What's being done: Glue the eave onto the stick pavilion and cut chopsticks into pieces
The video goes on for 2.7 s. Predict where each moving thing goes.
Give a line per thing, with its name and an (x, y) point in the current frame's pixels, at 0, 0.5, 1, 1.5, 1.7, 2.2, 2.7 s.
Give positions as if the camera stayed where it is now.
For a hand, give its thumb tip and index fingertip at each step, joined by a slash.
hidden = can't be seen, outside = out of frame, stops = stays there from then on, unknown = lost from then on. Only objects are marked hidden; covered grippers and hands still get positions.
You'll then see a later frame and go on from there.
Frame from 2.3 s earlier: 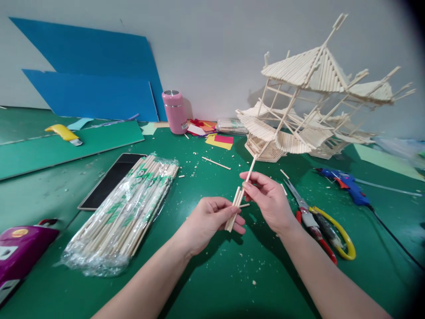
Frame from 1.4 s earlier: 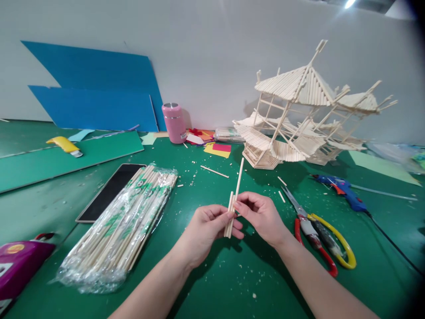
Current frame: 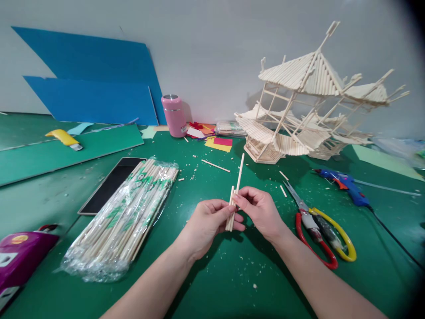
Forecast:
pair of short chopstick pieces: (230, 209) (230, 209) (231, 209) (234, 214) (234, 215) (231, 218) (230, 219)

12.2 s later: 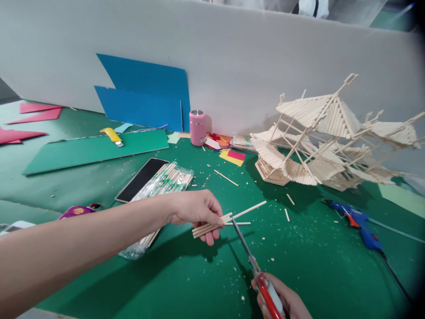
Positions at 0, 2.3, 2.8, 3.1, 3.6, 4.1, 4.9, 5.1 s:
red and yellow handled scissors: hidden hidden hidden hidden (259, 291) (254, 303) (250, 298) (248, 297)
wooden chopstick: (232, 218) hidden (248, 208) (249, 212) (252, 231) (248, 239) (245, 238) (242, 238)
pair of short chopstick pieces: (211, 225) (218, 211) stops
left hand: (230, 227)/(223, 233) (220, 202)/(219, 206) (238, 219)/(240, 216) (240, 220)/(240, 221) (237, 240)/(241, 240) (233, 250)/(237, 244) (233, 246)/(228, 267) (228, 249)/(229, 262)

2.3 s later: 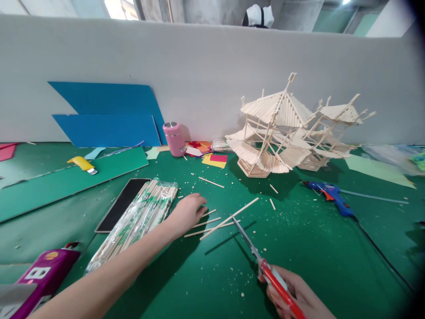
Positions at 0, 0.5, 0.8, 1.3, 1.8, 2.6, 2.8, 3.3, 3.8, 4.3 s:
red and yellow handled scissors: hidden hidden hidden (253, 285) (252, 298) (247, 295) stops
wooden chopstick: hidden (229, 210) (231, 213) (237, 230) (234, 239) (229, 239) (227, 240) (222, 240) stops
left hand: (207, 209)/(207, 212) (221, 222)/(224, 218) (223, 222)/(224, 223) (224, 243)/(228, 242) (220, 253)/(224, 247) (218, 250)/(215, 271) (215, 254)/(217, 266) (210, 256)/(213, 262) (212, 254)/(211, 266) (214, 250)/(213, 266)

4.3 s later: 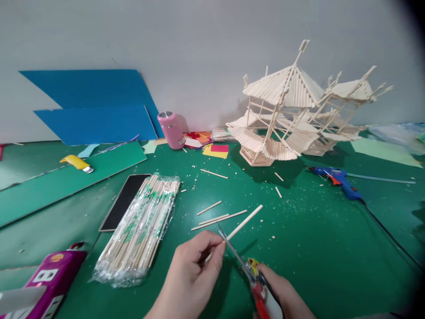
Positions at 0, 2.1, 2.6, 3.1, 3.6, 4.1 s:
left hand: (225, 244)/(224, 259) (218, 248)/(220, 264) (215, 250)/(222, 252) (216, 251)/(221, 257) (221, 244)/(220, 257) (223, 240)/(219, 259)

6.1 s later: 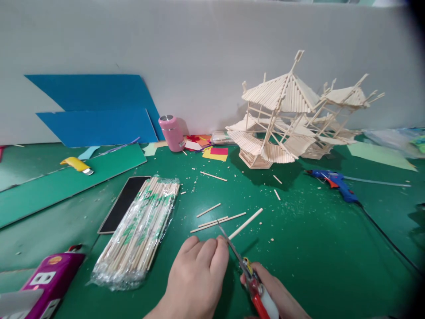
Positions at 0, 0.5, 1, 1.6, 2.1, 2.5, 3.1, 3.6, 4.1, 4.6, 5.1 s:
red and yellow handled scissors: hidden (253, 280) (253, 274) (254, 278) (255, 277) (278, 251) (285, 228) (276, 233) stops
wooden chopstick: (234, 234) (234, 234) (233, 236) (232, 240) (220, 246) (218, 235) (218, 224) (216, 217) (219, 221) (226, 215) hidden
short chopstick piece: hidden hidden hidden hidden (233, 186) (233, 186) (233, 186) (232, 184) (221, 225) (225, 215) hidden
left hand: (222, 254)/(226, 247) (222, 251)/(226, 250) (226, 245)/(224, 267) (229, 243)/(228, 259) (229, 249)/(231, 267) (223, 232)/(223, 245) (222, 211)/(227, 211) (219, 208)/(222, 209) (222, 212)/(226, 212) (227, 220)/(231, 215) (232, 227)/(238, 231)

